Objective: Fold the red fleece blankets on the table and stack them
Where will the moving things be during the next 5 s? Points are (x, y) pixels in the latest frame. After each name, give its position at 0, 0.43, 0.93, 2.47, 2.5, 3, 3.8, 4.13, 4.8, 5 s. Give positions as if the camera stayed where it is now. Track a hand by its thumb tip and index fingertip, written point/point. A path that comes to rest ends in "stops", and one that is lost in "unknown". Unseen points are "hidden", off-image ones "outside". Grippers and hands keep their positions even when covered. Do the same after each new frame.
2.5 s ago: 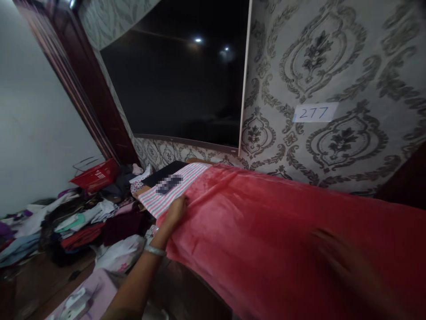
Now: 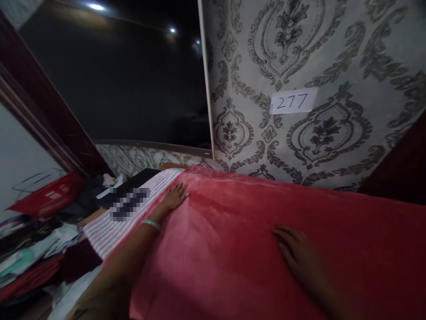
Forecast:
red fleece blanket: (303, 253) (323, 282) (343, 314) (310, 247) stops
left hand: (186, 193)/(186, 187) (121, 251)/(125, 236) (100, 257)/(105, 255) (204, 177)/(201, 174) (203, 176)/(200, 174) (192, 171)/(190, 171) (255, 189)/(247, 179) (252, 186)/(243, 178) (248, 185)/(238, 176) (242, 182)/(233, 175)
right hand: (280, 240)/(270, 231) (280, 241)/(270, 232) (280, 241)/(271, 233) (281, 240)/(268, 230) (281, 241)/(269, 230) (281, 243)/(270, 230) (281, 237)/(268, 226) (280, 238)/(269, 221) (328, 199)/(325, 190) (333, 197)/(332, 190)

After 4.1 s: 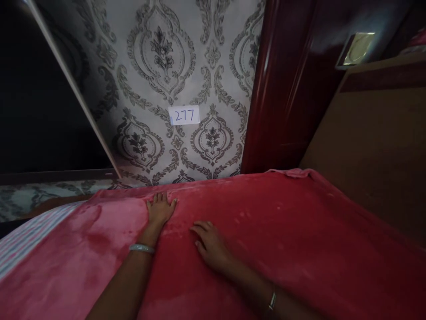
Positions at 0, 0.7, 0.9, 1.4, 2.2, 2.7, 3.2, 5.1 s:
red fleece blanket: (213, 253) (213, 253) (213, 253) (213, 253) (214, 239) (216, 235) (223, 230) (231, 216)
left hand: (174, 199)/(165, 193) (170, 199)/(161, 193) (164, 198)/(156, 193) (155, 197)/(147, 195) (154, 196)/(145, 194) (186, 188)/(181, 182) (243, 190)/(234, 181) (241, 189)/(232, 180)
right hand: (197, 241)/(188, 228) (227, 189)/(226, 182) (230, 186)/(230, 181) (231, 185)/(230, 181) (247, 180)/(243, 175) (244, 179)/(238, 176) (258, 174)/(254, 169) (296, 166)/(290, 162)

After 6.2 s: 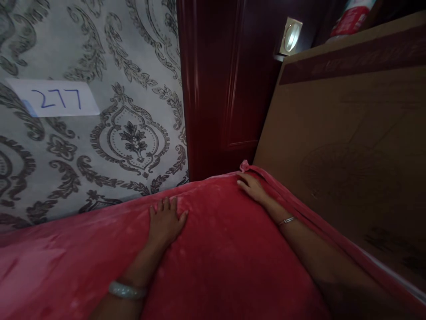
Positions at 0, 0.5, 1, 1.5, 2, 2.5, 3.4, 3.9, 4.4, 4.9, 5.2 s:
red fleece blanket: (150, 276) (150, 276) (150, 276) (150, 276) (150, 276) (131, 304) (141, 297) (136, 299) outside outside outside
left hand: (185, 211)/(175, 198) (180, 209)/(169, 199) (156, 206)/(149, 205) (192, 220)/(188, 203) (187, 217)/(177, 200) (189, 219)/(173, 201) (189, 218)/(173, 201) (188, 216)/(179, 198) (187, 211)/(178, 197) outside/(188, 277) outside
right hand: (238, 181)/(236, 178) (234, 187)/(232, 180) (235, 189)/(232, 181) (235, 189)/(232, 181) (236, 190)/(233, 183) (186, 196)/(182, 192) (188, 186)/(190, 190) (220, 183)/(222, 190) outside/(421, 306) (297, 314)/(287, 270) (299, 318)/(288, 273)

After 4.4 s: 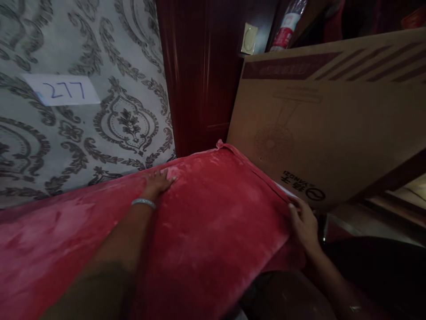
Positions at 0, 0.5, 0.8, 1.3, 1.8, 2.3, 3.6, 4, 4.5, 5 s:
red fleece blanket: (150, 249) (148, 267) stops
left hand: (176, 177)/(168, 169) (187, 225)/(181, 208) (119, 263)/(113, 242) outside unknown
right hand: (289, 203)/(285, 198) (238, 213)/(236, 198) (238, 214)/(237, 199) (238, 215)/(237, 201) (236, 209)/(235, 198) (175, 216)/(169, 204) (124, 232)/(125, 216) (215, 186)/(216, 178) (162, 209)/(160, 197) (164, 210)/(162, 198)

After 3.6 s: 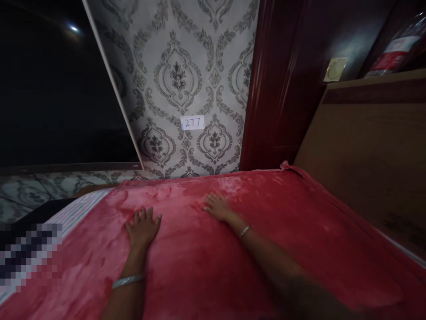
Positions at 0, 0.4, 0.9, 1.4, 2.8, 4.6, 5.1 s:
left hand: (158, 215)/(150, 208) (157, 215)/(150, 209) (221, 211)/(219, 199) (157, 202)/(149, 198) (163, 201)/(158, 199) (140, 220)/(134, 213) (188, 204)/(187, 195)
right hand: (205, 208)/(204, 199) (278, 200)/(280, 194) (229, 203)/(227, 195) (229, 205)/(227, 196) (286, 211)/(286, 205) (234, 229)/(231, 218) (222, 215)/(220, 205)

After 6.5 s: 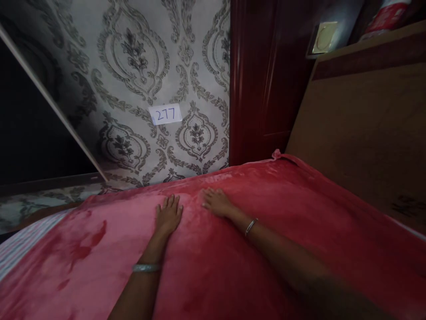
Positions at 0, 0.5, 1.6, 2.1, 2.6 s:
red fleece blanket: (206, 240) (206, 240) (206, 240) (217, 257) (214, 243)
left hand: (180, 206)/(178, 198) (181, 205)/(178, 197) (197, 232)/(194, 217) (197, 228)/(195, 212) (195, 230)/(193, 213)
right hand: (202, 203)/(200, 194) (302, 190)/(305, 187) (304, 237)/(298, 215) (400, 257)/(392, 233) (405, 223)/(395, 210)

